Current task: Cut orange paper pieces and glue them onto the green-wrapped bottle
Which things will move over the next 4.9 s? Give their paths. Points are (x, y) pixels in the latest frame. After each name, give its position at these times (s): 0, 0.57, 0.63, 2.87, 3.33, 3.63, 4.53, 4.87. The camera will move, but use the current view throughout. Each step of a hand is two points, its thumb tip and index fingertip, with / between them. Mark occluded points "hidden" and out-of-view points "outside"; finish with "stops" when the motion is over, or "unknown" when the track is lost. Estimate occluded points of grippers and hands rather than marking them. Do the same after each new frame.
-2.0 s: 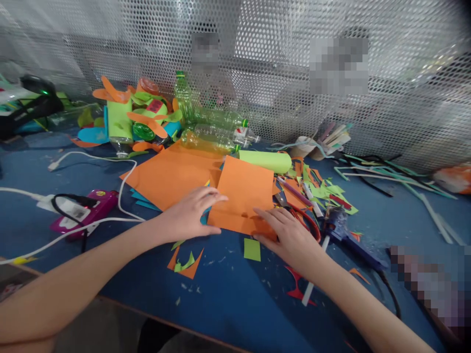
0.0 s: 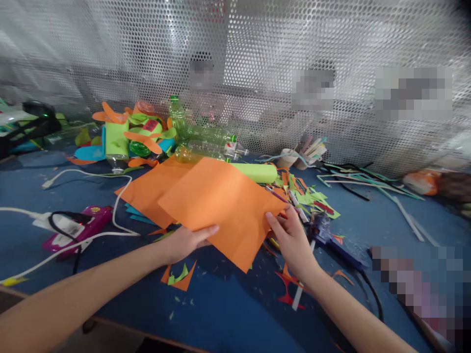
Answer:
large orange paper sheet: (221, 208) (208, 198) (209, 195) (201, 171) (205, 174) stops
scissors with yellow and red handles: (279, 220) (274, 221) (274, 220) (262, 236) stops
left hand: (217, 229)/(224, 221) (215, 220)/(223, 213) (213, 217)/(220, 209) (228, 187)/(241, 200) (231, 193)/(246, 208) stops
right hand: (269, 213)/(269, 205) (273, 219)/(281, 224) (275, 221)/(283, 225) (258, 250)/(253, 251) (258, 252)/(250, 245) (258, 251)/(251, 249) (259, 249)/(255, 256) (259, 248)/(254, 255)

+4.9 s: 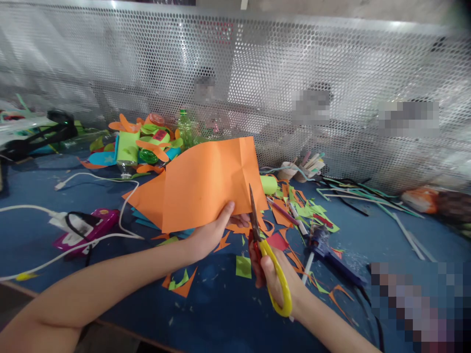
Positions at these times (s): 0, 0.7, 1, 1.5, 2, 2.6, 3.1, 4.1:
large orange paper sheet: (210, 183) (209, 183) (209, 183) (209, 185) (220, 191) (221, 196) stops
left hand: (234, 203)/(250, 216) (234, 203)/(249, 216) (233, 203)/(247, 217) (233, 202)/(247, 217) (240, 215)/(255, 229) (245, 225)/(255, 236) (246, 227)/(253, 233) (246, 226)/(253, 231)
right hand: (259, 254)/(254, 263) (256, 254)/(254, 264) (252, 252)/(253, 263) (253, 248)/(255, 264) (264, 248)/(255, 260) (264, 246)/(251, 255) (263, 247)/(252, 260) (260, 244)/(256, 261)

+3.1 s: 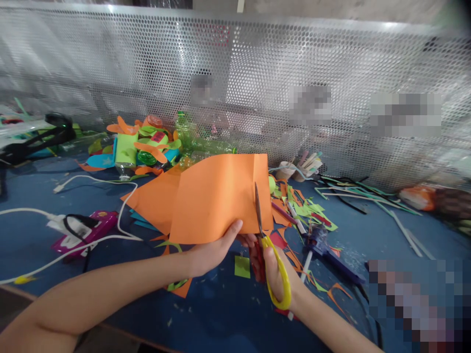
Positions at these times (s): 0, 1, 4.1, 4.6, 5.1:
large orange paper sheet: (219, 198) (216, 198) (226, 211) (230, 214) (229, 214)
scissors with yellow and red handles: (266, 241) (265, 239) (275, 235) (278, 233) (278, 233)
left hand: (243, 227)/(250, 233) (243, 226)/(250, 231) (252, 241)/(254, 239) (255, 242)/(268, 272) (254, 242)/(268, 274)
right hand: (260, 246)/(250, 259) (257, 244)/(254, 261) (272, 235)/(261, 260) (275, 233)/(254, 257) (273, 230)/(258, 249)

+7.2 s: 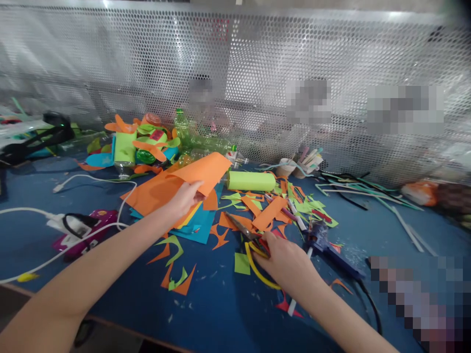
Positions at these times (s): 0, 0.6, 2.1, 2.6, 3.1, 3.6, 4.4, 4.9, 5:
large orange paper sheet: (204, 174) (204, 171) (187, 192) stops
scissors with yellow and red handles: (252, 244) (262, 252) (262, 252) (262, 252) (262, 252) (262, 252) (262, 252) (255, 239) (254, 240)
orange paper strip: (270, 213) (271, 214) (235, 248) (238, 229) (242, 222) (235, 247) (237, 242) (212, 216) (213, 216)
left hand: (204, 183)/(202, 184) (210, 181)/(205, 195) (241, 226)/(240, 210) (241, 227)/(245, 221) (240, 223)/(244, 221) (239, 223)/(244, 222) (239, 218)/(242, 219) (212, 194)/(203, 200) (211, 194)/(204, 199)
right hand: (257, 250)/(266, 248) (267, 227)/(265, 221) (245, 255)/(229, 244) (242, 252)/(239, 254) (269, 222)/(270, 216) (267, 229)/(268, 231) (269, 224)/(279, 215) (251, 249)/(258, 237) (255, 248)/(257, 237)

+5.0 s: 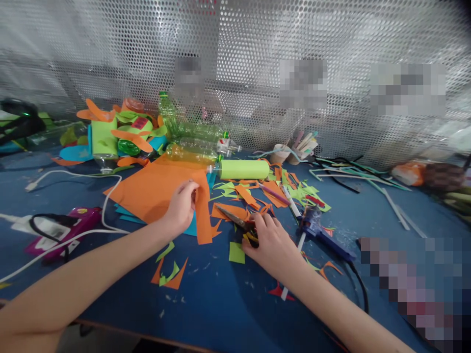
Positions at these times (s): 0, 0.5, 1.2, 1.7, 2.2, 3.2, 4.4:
scissors with yellow and red handles: (247, 230) (256, 216) (271, 216) stops
orange paper strip: (202, 208) (205, 209) (229, 231) (236, 220) (235, 222) (242, 223) (239, 207)
left hand: (200, 185)/(192, 191) (204, 188)/(197, 193) (230, 209)/(233, 208) (234, 213)/(235, 221) (235, 221)/(222, 226) (243, 233)/(238, 238) (239, 225)/(241, 224)
right hand: (248, 237)/(251, 226) (256, 223)/(261, 216) (237, 240)/(230, 237) (239, 224)/(249, 236) (245, 218)/(246, 212) (254, 213)/(254, 216) (240, 225)/(243, 221)

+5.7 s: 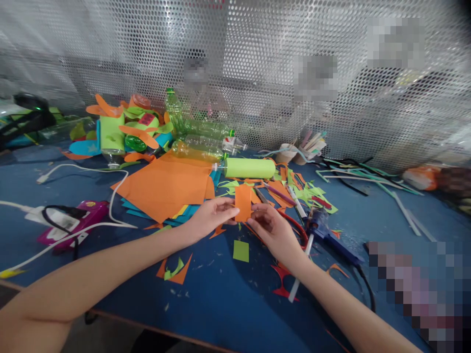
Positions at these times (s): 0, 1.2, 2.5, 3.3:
scissors with yellow and red handles: (278, 215) (274, 218) (264, 228) (262, 230)
orange paper strip: (243, 203) (228, 202) (226, 188) (229, 193)
left hand: (240, 211)/(244, 205) (230, 199)/(225, 197) (224, 188)/(230, 187) (230, 195)/(231, 194)
right hand: (250, 219)/(251, 211) (275, 223)/(288, 225) (253, 229)/(252, 224) (249, 233)/(255, 226)

